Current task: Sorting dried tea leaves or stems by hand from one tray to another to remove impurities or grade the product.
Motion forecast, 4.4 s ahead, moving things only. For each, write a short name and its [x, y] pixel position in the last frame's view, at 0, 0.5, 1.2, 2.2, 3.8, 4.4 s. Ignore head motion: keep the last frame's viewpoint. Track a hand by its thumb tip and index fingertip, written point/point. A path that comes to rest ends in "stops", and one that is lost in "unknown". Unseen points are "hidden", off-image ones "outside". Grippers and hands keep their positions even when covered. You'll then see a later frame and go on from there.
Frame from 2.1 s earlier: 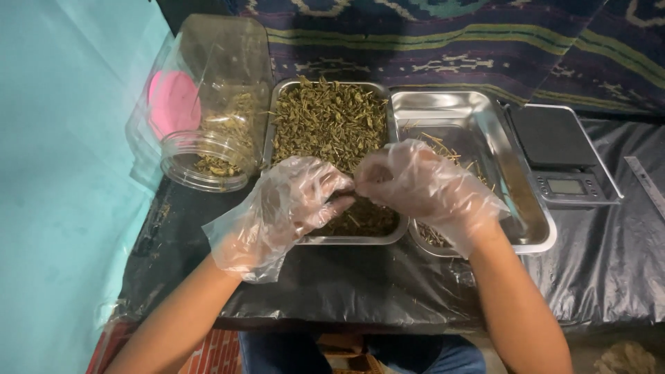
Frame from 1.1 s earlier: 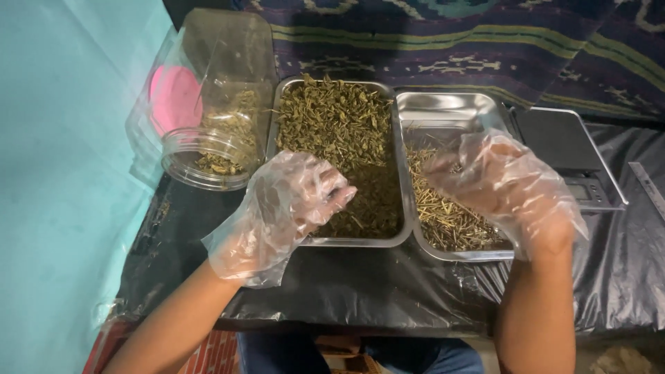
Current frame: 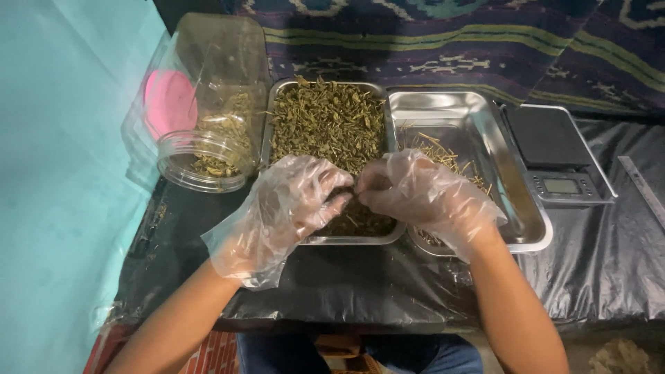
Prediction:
left hand: [352, 194]/[342, 188] [343, 193]/[335, 190] [343, 189]/[338, 189] [330, 178]/[329, 179] [317, 180]/[334, 173] [344, 188]/[332, 186]
right hand: [354, 190]/[360, 189] [371, 192]/[362, 194] [378, 175]/[360, 176] [422, 164]/[417, 167] [453, 135]/[449, 139] [365, 176]/[391, 151]

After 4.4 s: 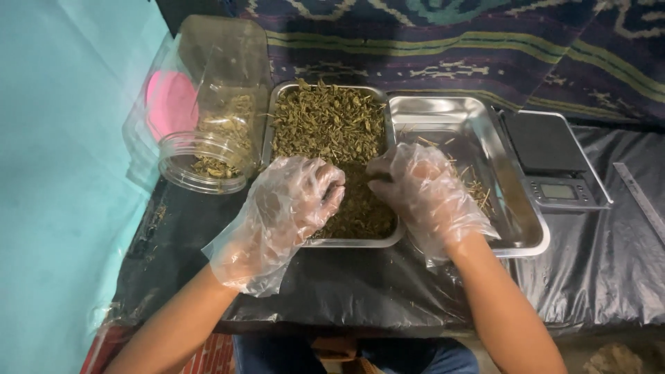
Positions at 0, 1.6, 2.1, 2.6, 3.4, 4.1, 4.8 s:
left hand: [345, 192]/[333, 189] [297, 165]/[309, 165] [333, 208]/[328, 207] [328, 202]/[328, 196] [228, 199]/[221, 201] [255, 203]/[265, 192] [274, 197]/[259, 211]
right hand: [366, 180]/[391, 156] [461, 151]/[448, 141] [391, 173]/[396, 179] [434, 155]/[422, 160] [439, 155]/[430, 159] [438, 161]/[432, 159] [436, 166]/[429, 163]

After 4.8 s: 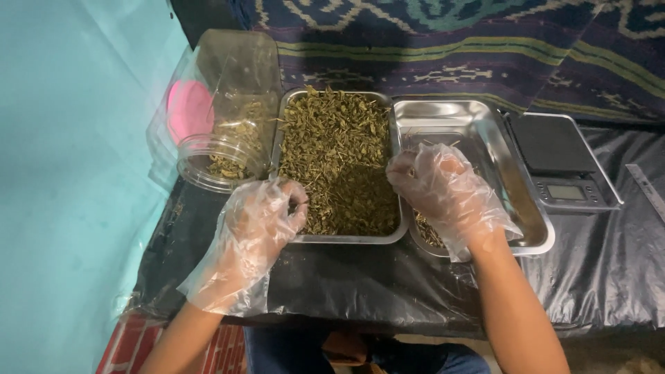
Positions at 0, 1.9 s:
pinch of dried tea leaves: [294, 207] [317, 184]
left hand: [280, 193]/[265, 206] [315, 190]/[319, 181]

